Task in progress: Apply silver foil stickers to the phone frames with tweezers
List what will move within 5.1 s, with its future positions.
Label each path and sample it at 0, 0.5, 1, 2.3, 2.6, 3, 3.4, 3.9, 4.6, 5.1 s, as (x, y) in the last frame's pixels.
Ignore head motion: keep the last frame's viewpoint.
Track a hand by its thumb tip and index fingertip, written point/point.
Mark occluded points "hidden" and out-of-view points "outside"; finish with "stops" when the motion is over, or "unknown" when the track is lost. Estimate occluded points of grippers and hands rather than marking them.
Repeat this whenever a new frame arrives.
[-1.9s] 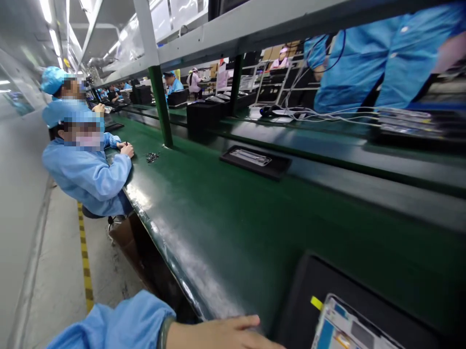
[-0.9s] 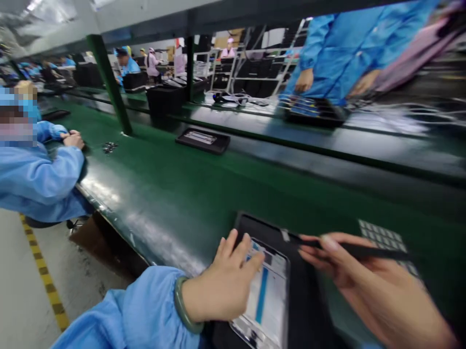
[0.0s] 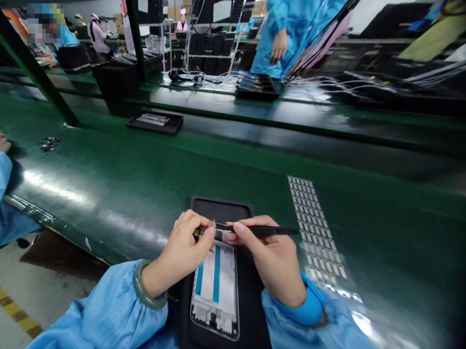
black tweezers: (258, 230) (263, 241) (258, 221) (242, 220) (242, 221) (243, 222) (243, 224) (244, 211) (242, 217) (243, 218)
left hand: (211, 226)/(212, 232) (210, 232)/(211, 237) (209, 248)/(213, 231) (206, 245)/(210, 233) (208, 244)/(212, 233) stops
right hand: (235, 225)/(239, 224) (234, 233)/(237, 231) (236, 214)/(242, 217) (221, 218)/(226, 220) (221, 219)/(227, 222) (222, 220)/(227, 222) (220, 224)/(224, 224) (221, 209)/(228, 209) (220, 215)/(225, 216) (220, 216)/(224, 216)

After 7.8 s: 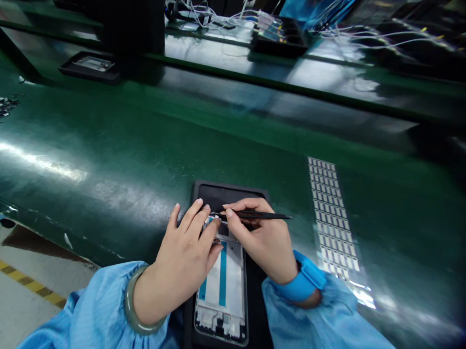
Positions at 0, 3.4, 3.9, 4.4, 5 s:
black tweezers: (253, 215) hidden hidden (430, 291) outside
black tray with phone frame: (227, 271) (236, 101) (234, 88) stops
left hand: (217, 241)/(220, 221) (215, 124)/(217, 113) (232, 144)/(232, 135) (262, 206)/(269, 196) (305, 264)/(319, 247)

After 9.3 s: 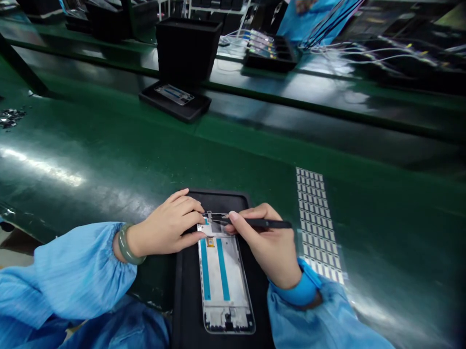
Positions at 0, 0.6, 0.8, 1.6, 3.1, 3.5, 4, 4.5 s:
black tweezers: (255, 223) (252, 226) (252, 226) (251, 227) (261, 206) (246, 212) (245, 214) (245, 217)
left hand: (204, 235)/(203, 225) (204, 235)/(203, 226) (205, 235)/(204, 226) (204, 233)/(204, 226) (206, 239)/(211, 226) (207, 241)/(212, 225) stops
right hand: (230, 212)/(241, 222) (229, 215)/(239, 226) (229, 215)/(238, 226) (228, 216)/(237, 226) (236, 202)/(245, 199) (224, 209)/(234, 209) (222, 210)/(231, 210) (223, 212)/(232, 214)

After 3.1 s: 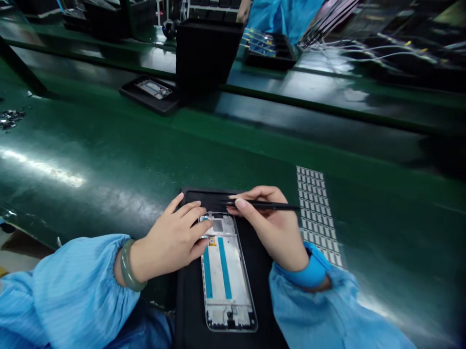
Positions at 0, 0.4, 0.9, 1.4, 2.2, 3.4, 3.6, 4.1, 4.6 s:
black tweezers: (262, 205) (248, 212) (246, 213) (247, 217) (240, 217) (243, 214) (240, 214) (240, 212) (240, 208)
right hand: (237, 201)/(247, 198) (226, 208)/(236, 208) (224, 209)/(232, 209) (225, 211)/(233, 214) (222, 212)/(225, 214) (223, 211)/(227, 211) (222, 210)/(225, 211) (221, 208)/(225, 209) (221, 206)/(225, 206)

